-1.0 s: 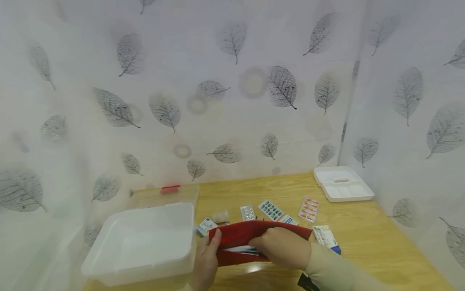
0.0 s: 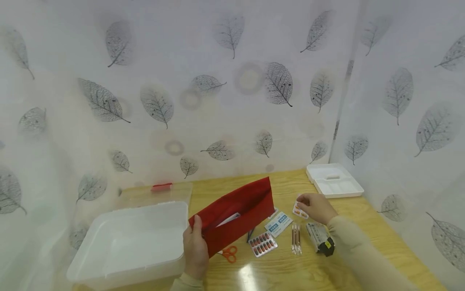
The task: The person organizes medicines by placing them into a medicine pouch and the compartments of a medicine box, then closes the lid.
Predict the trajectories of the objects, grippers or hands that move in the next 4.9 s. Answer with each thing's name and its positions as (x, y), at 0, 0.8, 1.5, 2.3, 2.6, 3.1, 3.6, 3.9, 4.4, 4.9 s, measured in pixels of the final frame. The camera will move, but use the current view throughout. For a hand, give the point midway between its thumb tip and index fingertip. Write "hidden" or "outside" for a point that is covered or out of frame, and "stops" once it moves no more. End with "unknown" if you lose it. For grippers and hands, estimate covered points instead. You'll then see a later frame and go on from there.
red zip pouch: (234, 216) (233, 215) (236, 217) (243, 228) (247, 229) (246, 230) (248, 231) (247, 231) (246, 230) (225, 210)
flat white and blue packet: (229, 219) (228, 218) (228, 225) (231, 237) (231, 238) (232, 239) (233, 243) (234, 244) (232, 246) (218, 216)
pack of brown cotton swabs: (296, 238) (294, 235) (299, 218) (247, 240) (242, 240) (233, 235) (234, 244) hidden hidden hidden
left hand: (202, 213) (200, 213) (203, 216) (213, 223) (215, 224) (217, 226) (219, 226) (221, 227) (213, 221) (187, 211)
right hand: (297, 203) (293, 238) (307, 216) (267, 229) (260, 234) (256, 229) (253, 237) (247, 242) (242, 243) (280, 199)

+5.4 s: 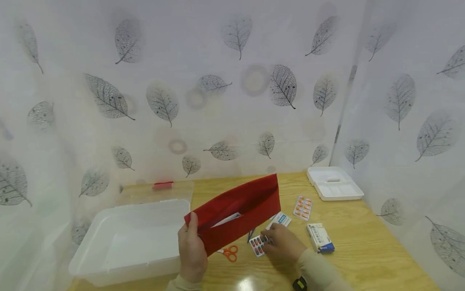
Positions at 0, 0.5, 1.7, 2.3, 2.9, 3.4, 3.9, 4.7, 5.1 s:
red zip pouch: (235, 212) (238, 215) (246, 224) (248, 226) (252, 228) (253, 229) (244, 222) (226, 211) (228, 213)
flat white and blue packet: (227, 219) (229, 223) (233, 233) (235, 236) (236, 238) (235, 238) (230, 231) (219, 220) (221, 221)
blister pack of red capsules: (260, 244) (262, 261) (294, 236) (273, 227) hidden hidden hidden hidden hidden
blister pack of green capsules: (264, 206) (264, 206) (264, 206) (264, 206) (264, 206) (264, 206) (264, 206) (264, 206) (275, 212)
left hand: (199, 210) (204, 211) (214, 218) (217, 222) (222, 224) (221, 223) (207, 218) (192, 213) (193, 212)
right hand: (262, 242) (263, 255) (298, 237) (282, 224) (282, 234) (284, 241) (281, 217) (281, 204) (272, 215)

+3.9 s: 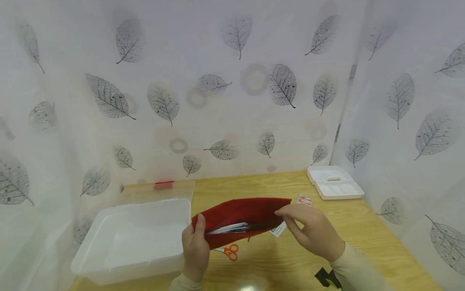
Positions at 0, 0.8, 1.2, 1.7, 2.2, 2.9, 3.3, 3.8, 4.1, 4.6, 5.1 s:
red zip pouch: (243, 220) (225, 209) (227, 210) (229, 211) (236, 215) (241, 229) (242, 237) (239, 246) (242, 248) (248, 251) (250, 255)
flat white and blue packet: (229, 229) (219, 217) (220, 218) (221, 219) (227, 224) (228, 237) (227, 246) (226, 255) (227, 258) (236, 262) (238, 265)
blister pack of green capsules: (262, 202) (262, 202) (271, 208) (271, 208) (282, 202) (310, 185) (355, 203) (347, 268) (307, 272) (303, 268) (302, 277)
left hand: (206, 215) (192, 210) (193, 210) (194, 210) (202, 213) (207, 223) (206, 230) (203, 238) (204, 244) (218, 248) (219, 250)
right hand: (279, 214) (280, 203) (272, 214) (271, 214) (277, 201) (299, 185) (302, 190) (280, 233) (274, 243) (279, 252) (279, 255)

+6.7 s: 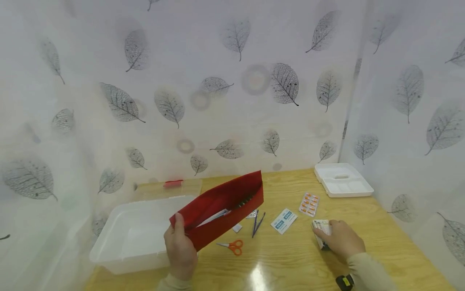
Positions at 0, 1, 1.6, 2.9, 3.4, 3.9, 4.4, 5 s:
red zip pouch: (220, 209) (243, 234) (244, 234) (254, 243) (245, 246) (241, 259) (240, 261) (239, 263)
flat white and blue packet: (214, 217) (229, 242) (233, 244) hidden hidden hidden hidden hidden
blister pack of green capsules: (246, 201) (269, 233) hidden hidden hidden (269, 265) (273, 271) (269, 271)
white and dark blue medicine carton: (323, 233) (323, 210) (267, 230) (234, 250) (228, 249) (221, 262) (221, 265) (219, 267)
left hand: (183, 209) (208, 229) (215, 232) (224, 233) (209, 235) (199, 245) (197, 249) (196, 252)
right hand: (323, 227) (322, 211) (270, 232) (242, 256) (244, 248) (274, 192) (260, 206) (251, 214)

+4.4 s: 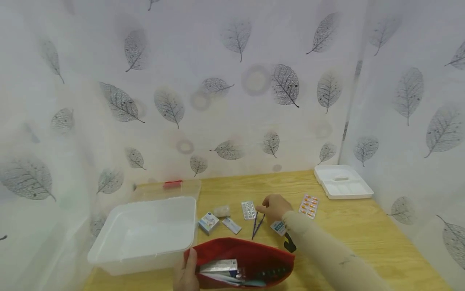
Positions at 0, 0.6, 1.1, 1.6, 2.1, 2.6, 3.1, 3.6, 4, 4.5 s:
red zip pouch: (240, 264) (238, 265) (241, 266) (240, 260) (242, 249) (238, 242) (246, 246) (249, 248) (245, 245) (254, 238)
blister pack of green capsules: (272, 273) (269, 273) (270, 276) (268, 269) (271, 255) hidden hidden hidden (266, 247) (278, 243)
white and dark blue medicine carton: (220, 268) (219, 270) (221, 270) (221, 264) (223, 252) (222, 246) (232, 249) (234, 255) (229, 252) (239, 247)
silver blister pack of small tablets: (248, 210) (248, 210) (244, 207) (257, 194) (277, 204) (252, 244) hidden hidden hidden hidden
left hand: (196, 251) (195, 254) (198, 254) (198, 248) (202, 237) (203, 235) (214, 240) (215, 242) (207, 237) (218, 231)
right hand: (260, 207) (251, 215) (248, 211) (262, 193) (291, 208) (266, 244) (275, 245) (275, 250) (280, 219) (286, 220)

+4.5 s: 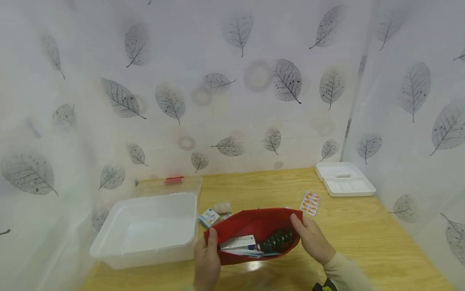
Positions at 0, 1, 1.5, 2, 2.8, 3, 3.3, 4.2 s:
red zip pouch: (254, 235) (283, 242) (285, 241) (298, 230) (302, 231) (299, 230) (298, 229) (294, 229)
blister pack of green capsules: (278, 240) (301, 249) (302, 248) (313, 240) (317, 240) (313, 240) (310, 238) hidden
white and dark blue medicine carton: (239, 243) (266, 250) (268, 248) (276, 233) (280, 232) (278, 232) (275, 230) (272, 230)
small light blue box: (209, 217) (209, 217) (209, 217) (209, 217) (211, 216) (212, 218) (218, 222) (221, 213)
left hand: (218, 227) (251, 241) (248, 242) (232, 237) (220, 227) (224, 235) (223, 230) (221, 214)
right hand: (286, 217) (316, 219) (317, 218) (332, 213) (336, 213) (333, 214) (332, 213) (328, 215)

